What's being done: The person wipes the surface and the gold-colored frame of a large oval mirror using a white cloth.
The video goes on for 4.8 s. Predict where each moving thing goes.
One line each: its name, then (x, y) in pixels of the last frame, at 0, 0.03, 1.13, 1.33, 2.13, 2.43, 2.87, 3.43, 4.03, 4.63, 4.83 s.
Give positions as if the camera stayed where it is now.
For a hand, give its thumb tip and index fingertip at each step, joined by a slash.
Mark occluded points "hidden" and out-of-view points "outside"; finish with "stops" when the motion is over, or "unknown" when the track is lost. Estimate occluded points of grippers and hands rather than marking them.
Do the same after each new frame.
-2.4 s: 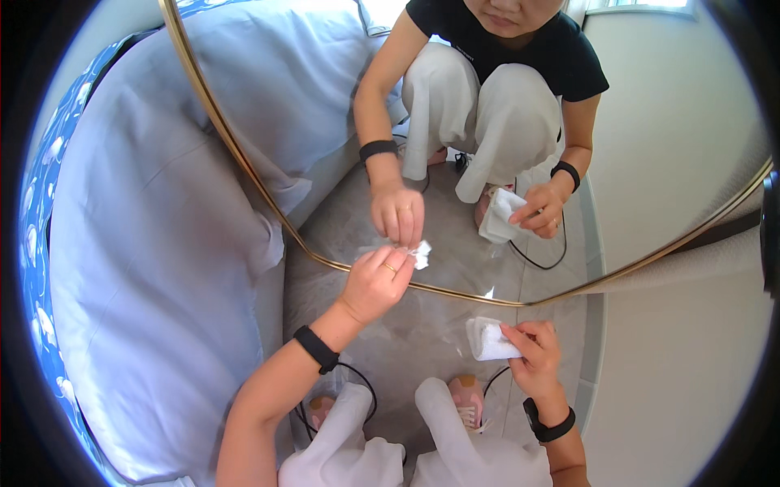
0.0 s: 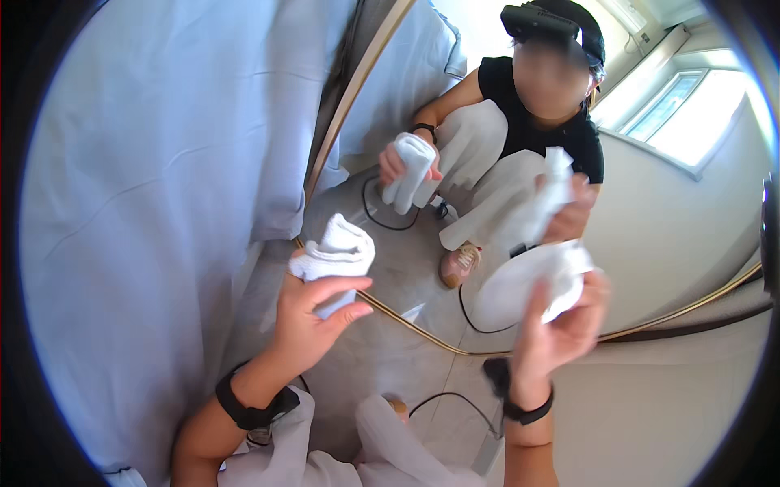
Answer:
folded white towel: (335, 258) (337, 254) (329, 240) (336, 238) (308, 238) (317, 236) (310, 235) (315, 237) (309, 234) (320, 233) (324, 237)
thin crumpled white wipe: (542, 280) (579, 269) (496, 223) (620, 215) (513, 223) (658, 243) (429, 237) (601, 84) (541, 152) (482, 162) (525, 135)
left hand: (373, 316)/(367, 289) (373, 311)/(368, 284) (364, 275)/(361, 260) (369, 274)/(367, 260) (329, 269)/(329, 255) (343, 271)/(342, 256) (334, 270)/(334, 256) (339, 267)/(341, 255) (343, 265)/(342, 252) (348, 265)/(350, 252) (352, 272)/(355, 259)
right hand: (528, 285)/(553, 299) (554, 271)/(573, 288) (472, 229)/(472, 211) (633, 188)/(647, 183) (496, 253)/(502, 232) (666, 239)/(684, 234) (412, 255)/(405, 227) (580, 115)/(590, 77) (515, 186)/(522, 159) (466, 200)/(463, 167) (508, 164)/(503, 127)

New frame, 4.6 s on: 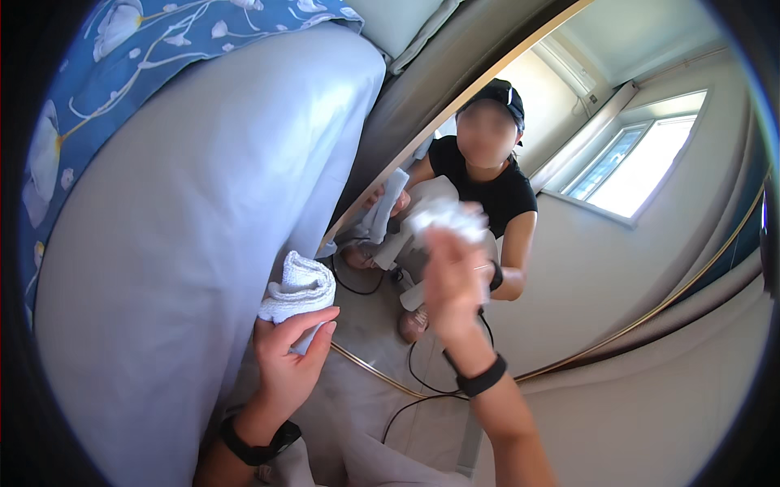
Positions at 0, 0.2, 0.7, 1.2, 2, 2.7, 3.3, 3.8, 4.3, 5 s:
folded white towel: (301, 295) (304, 298) (309, 301) (302, 302) (293, 298) (297, 300) (301, 300) (300, 300) (298, 298) (270, 279)
thin crumpled white wipe: (451, 228) (490, 202) (483, 216) (483, 208) (447, 236) (543, 204) (401, 278) (451, 232) (447, 230) (424, 146)
left hand: (329, 327)/(332, 313) (332, 333)/(336, 320) (334, 335)/(338, 321) (328, 333)/(333, 320) (319, 333)/(324, 321) (322, 334)/(328, 320) (328, 334)/(333, 321) (327, 334)/(334, 321) (326, 332)/(332, 319) (299, 319)/(301, 308)
right hand: (435, 263)/(434, 233) (474, 228)/(472, 195) (466, 243)/(463, 212) (476, 233)/(474, 204) (423, 263)/(429, 231) (535, 225)/(551, 188) (369, 295)/(363, 256) (464, 253)/(484, 183) (461, 250)/(478, 182) (405, 189)/(411, 152)

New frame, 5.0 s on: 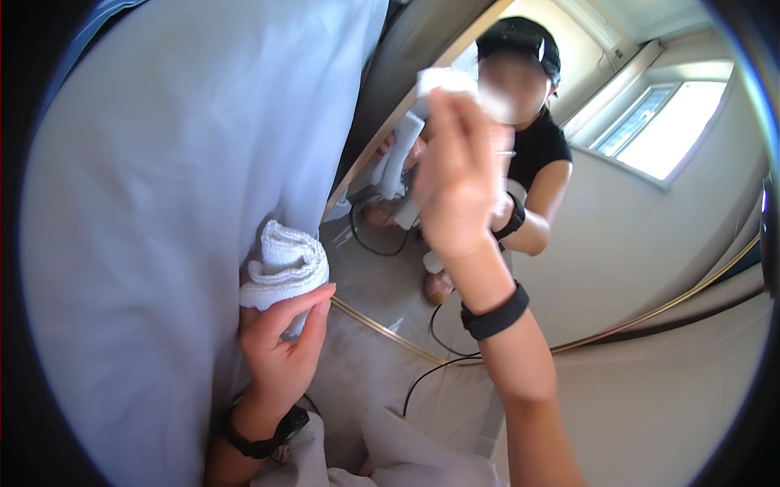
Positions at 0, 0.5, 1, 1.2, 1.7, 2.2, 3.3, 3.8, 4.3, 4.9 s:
folded white towel: (288, 260) (265, 246) (254, 247) (248, 245) (260, 235) (253, 238) (251, 236) (247, 240) (239, 240) (230, 233)
thin crumpled white wipe: (461, 95) (321, 255) (377, 327) (440, 360) (397, 310) (429, 214) (363, 185) (443, 345) (650, 258) (440, 365)
left hand: (323, 302)/(326, 291) (281, 277)/(282, 258) (260, 270)/(261, 246) (254, 266)/(254, 240) (264, 262)/(267, 236) (264, 268)/(268, 245) (273, 271)/(274, 251) (268, 274)/(269, 253) (245, 266)/(250, 245) (234, 254)/(240, 232)
right hand: (440, 145)/(446, 102) (291, 274)/(289, 260) (360, 348)/(361, 342) (423, 376)/(422, 369) (392, 330)/(388, 316) (405, 237)/(406, 207) (338, 212)/(335, 192) (420, 366)/(417, 358) (623, 277)/(630, 255) (421, 376)/(421, 366)

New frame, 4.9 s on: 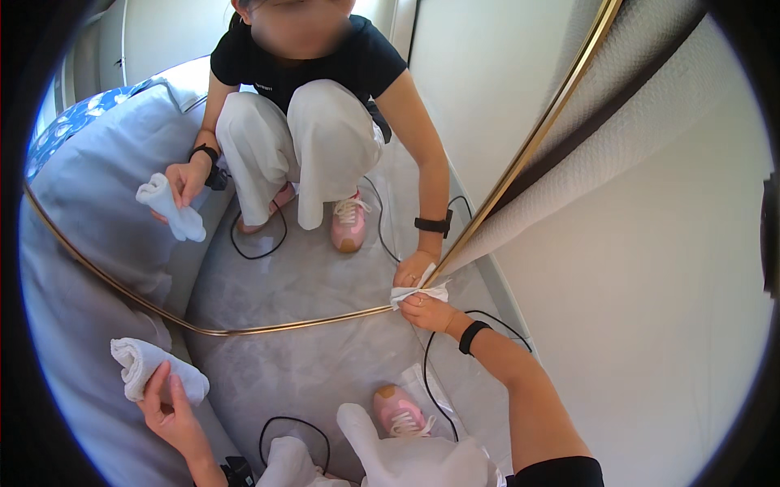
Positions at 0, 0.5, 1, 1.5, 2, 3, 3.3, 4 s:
thin crumpled white wipe: (418, 295) (446, 205) (402, 304) (345, 320) (347, 318) (276, 328) (239, 333) (364, 316)
right hand: (410, 316)/(401, 309) (443, 232)/(437, 221) (397, 313)/(393, 305) (339, 336)/(331, 324) (349, 335)/(342, 324) (269, 350)/(258, 335) (238, 355)/(225, 340) (356, 339)/(350, 329)

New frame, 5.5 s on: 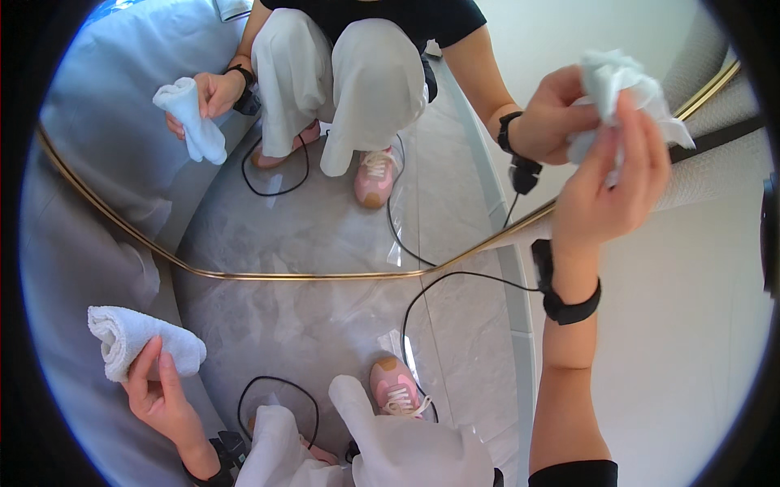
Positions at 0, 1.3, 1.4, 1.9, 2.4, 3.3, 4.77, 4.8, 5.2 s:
folded white towel: hidden (155, 348) (155, 347) (157, 347) (157, 346) (100, 312) (56, 341) (55, 341) hidden
thin crumpled white wipe: (634, 116) (359, 249) (390, 265) (579, 56) (389, 271) (269, 161) hidden hidden hidden
right hand: (599, 131)/(609, 102) (353, 276)/(333, 264) (379, 288)/(363, 279) (583, 102)/(599, 44) (384, 283)/(366, 278) (271, 198)/(229, 168) unknown

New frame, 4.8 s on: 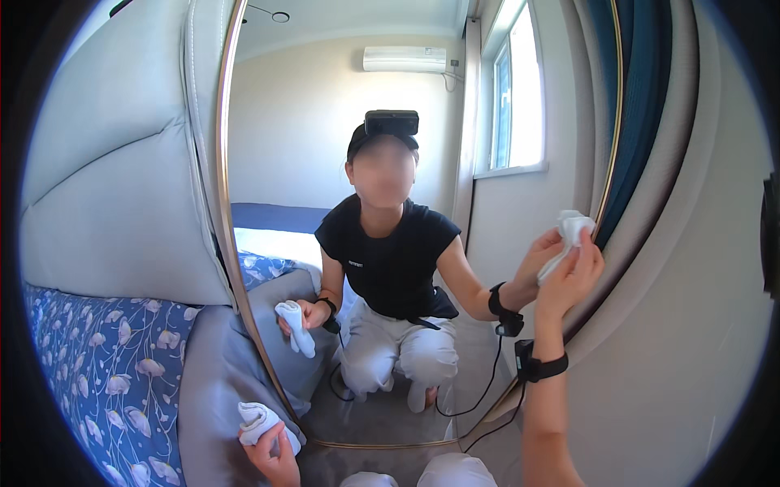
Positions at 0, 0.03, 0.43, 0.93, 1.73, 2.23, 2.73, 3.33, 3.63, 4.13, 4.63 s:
folded white towel: (264, 425) (264, 425) (261, 428) (257, 435) (264, 433) (270, 435) (275, 434) (290, 425) (284, 432) (282, 423) (281, 422)
thin crumpled white wipe: (575, 236) (578, 238) (444, 132) (328, 358) (497, 231) (415, 242) (479, 220) (446, 126) (295, 305) (361, 373) (609, 113)
left hand: (283, 432)/(276, 425) (282, 432)/(275, 425) (276, 435)/(269, 428) (278, 441)/(273, 435) (283, 442)/(280, 435) (286, 444)/(283, 438) (294, 442)/(290, 436) (305, 432)/(302, 426) stops
right hand: (577, 251)/(585, 233) (579, 249)/(588, 232) (440, 158)/(434, 122) (360, 367)/(331, 353) (516, 248)/(513, 225) (424, 275)/(409, 246) (488, 249)/(484, 224) (446, 170)/(445, 131) (315, 335)/(298, 304) (390, 386)/(375, 372) (610, 124)/(613, 105)

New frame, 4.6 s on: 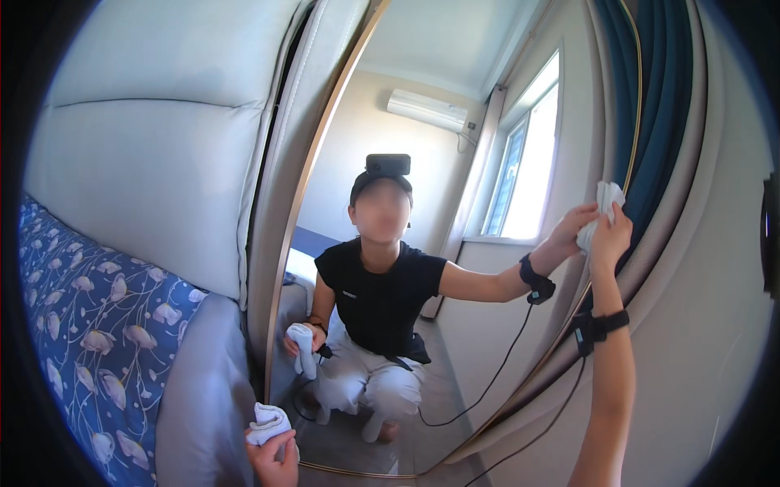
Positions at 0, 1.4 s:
folded white towel: (271, 427) (259, 441)
thin crumpled white wipe: (608, 207) (413, 180)
left hand: (290, 441)/(289, 432) (286, 457)/(284, 449)
right hand: (607, 216)/(613, 201) (411, 220)/(411, 188)

